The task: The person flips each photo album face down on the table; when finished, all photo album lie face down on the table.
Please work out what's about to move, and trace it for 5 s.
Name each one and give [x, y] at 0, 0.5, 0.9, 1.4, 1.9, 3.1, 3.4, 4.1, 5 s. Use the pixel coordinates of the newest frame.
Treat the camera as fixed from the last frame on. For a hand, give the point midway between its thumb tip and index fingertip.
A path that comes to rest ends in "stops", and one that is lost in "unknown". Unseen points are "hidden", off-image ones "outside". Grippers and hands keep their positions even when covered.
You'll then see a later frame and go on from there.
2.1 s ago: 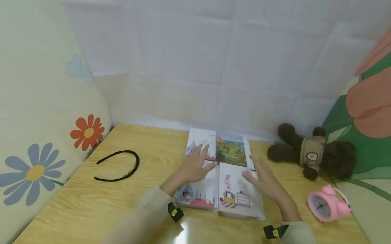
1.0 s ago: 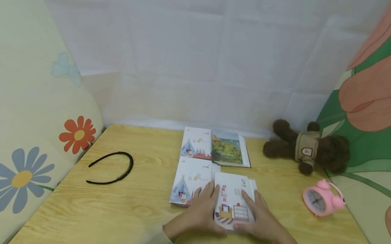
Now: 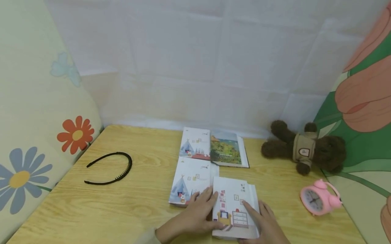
white photo album with furniture drawing: [235, 207] [236, 207] [240, 206] [239, 203] [241, 209] [235, 202] [235, 201] [236, 194] [239, 201]
left hand: [208, 206] [208, 213] [213, 211] [211, 206] [213, 215] [216, 221] [221, 210] [232, 206] [216, 201]
right hand: [228, 217] [230, 218] [233, 217] [231, 214] [235, 222] [220, 215] [223, 208] unknown

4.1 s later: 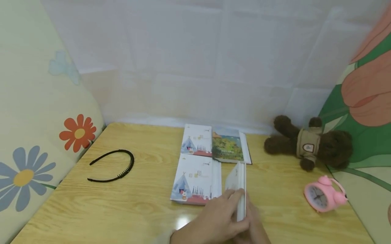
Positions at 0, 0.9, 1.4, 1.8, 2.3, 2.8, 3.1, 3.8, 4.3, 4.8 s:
white photo album with furniture drawing: [238, 191] [241, 198] [250, 206] [249, 207] [243, 206] stops
white photo album with tent drawing: [196, 179] [196, 179] [196, 179] [196, 179] [196, 179] [196, 179] [198, 180] [196, 185] [194, 195] [194, 196]
left hand: [234, 204] [217, 199] [222, 219] [220, 224] [212, 223] unknown

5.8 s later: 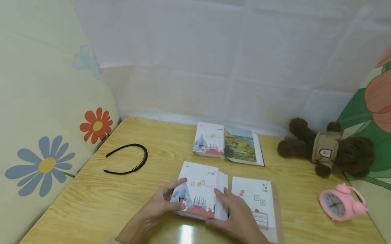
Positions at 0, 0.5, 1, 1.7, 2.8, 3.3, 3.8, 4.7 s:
white photo album with tent drawing: [200, 191] [206, 189] [211, 186] [211, 188] [205, 182] [202, 188] [204, 203] [204, 204]
left hand: [174, 190] [180, 193] [186, 197] [198, 197] [191, 182] [178, 194] [183, 210] [214, 155]
right hand: [198, 202] [206, 200] [206, 198] [196, 203] [193, 198] [197, 201] [198, 222] [242, 154]

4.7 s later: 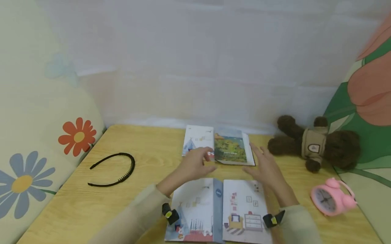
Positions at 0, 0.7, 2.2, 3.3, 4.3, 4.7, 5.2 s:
photo album with green landscape cover: [233, 147] [233, 147] [235, 156] [237, 152] [232, 151] stops
left hand: [203, 158] [209, 156] [217, 161] [220, 163] [224, 141] [221, 143] [209, 155]
right hand: [232, 155] [227, 155] [231, 163] [228, 159] [222, 150] [217, 154] [223, 159]

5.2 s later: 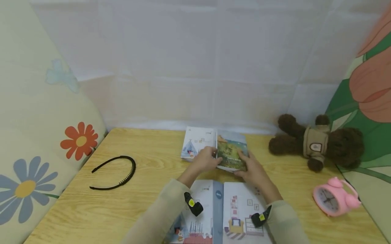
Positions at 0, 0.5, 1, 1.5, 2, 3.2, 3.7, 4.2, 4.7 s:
photo album with green landscape cover: [232, 152] [240, 161] stops
white photo album with tent drawing: [200, 143] [200, 143] [200, 143] [202, 144] [202, 144] [198, 157] [197, 157] stops
left hand: [209, 156] [214, 174] [204, 161] [181, 147] [181, 151] [176, 163] [178, 166] [173, 162] [175, 162]
right hand: [223, 159] [232, 165] [230, 161] [201, 151] [193, 154] [189, 166] [189, 166] [188, 163] [189, 163]

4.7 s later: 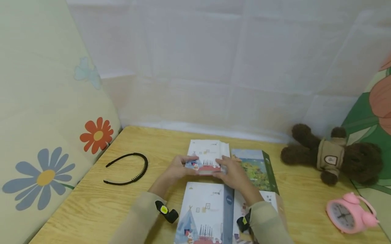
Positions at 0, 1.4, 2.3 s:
left hand: [187, 164] [201, 157] [186, 156]
right hand: [201, 165] [200, 154] [203, 163]

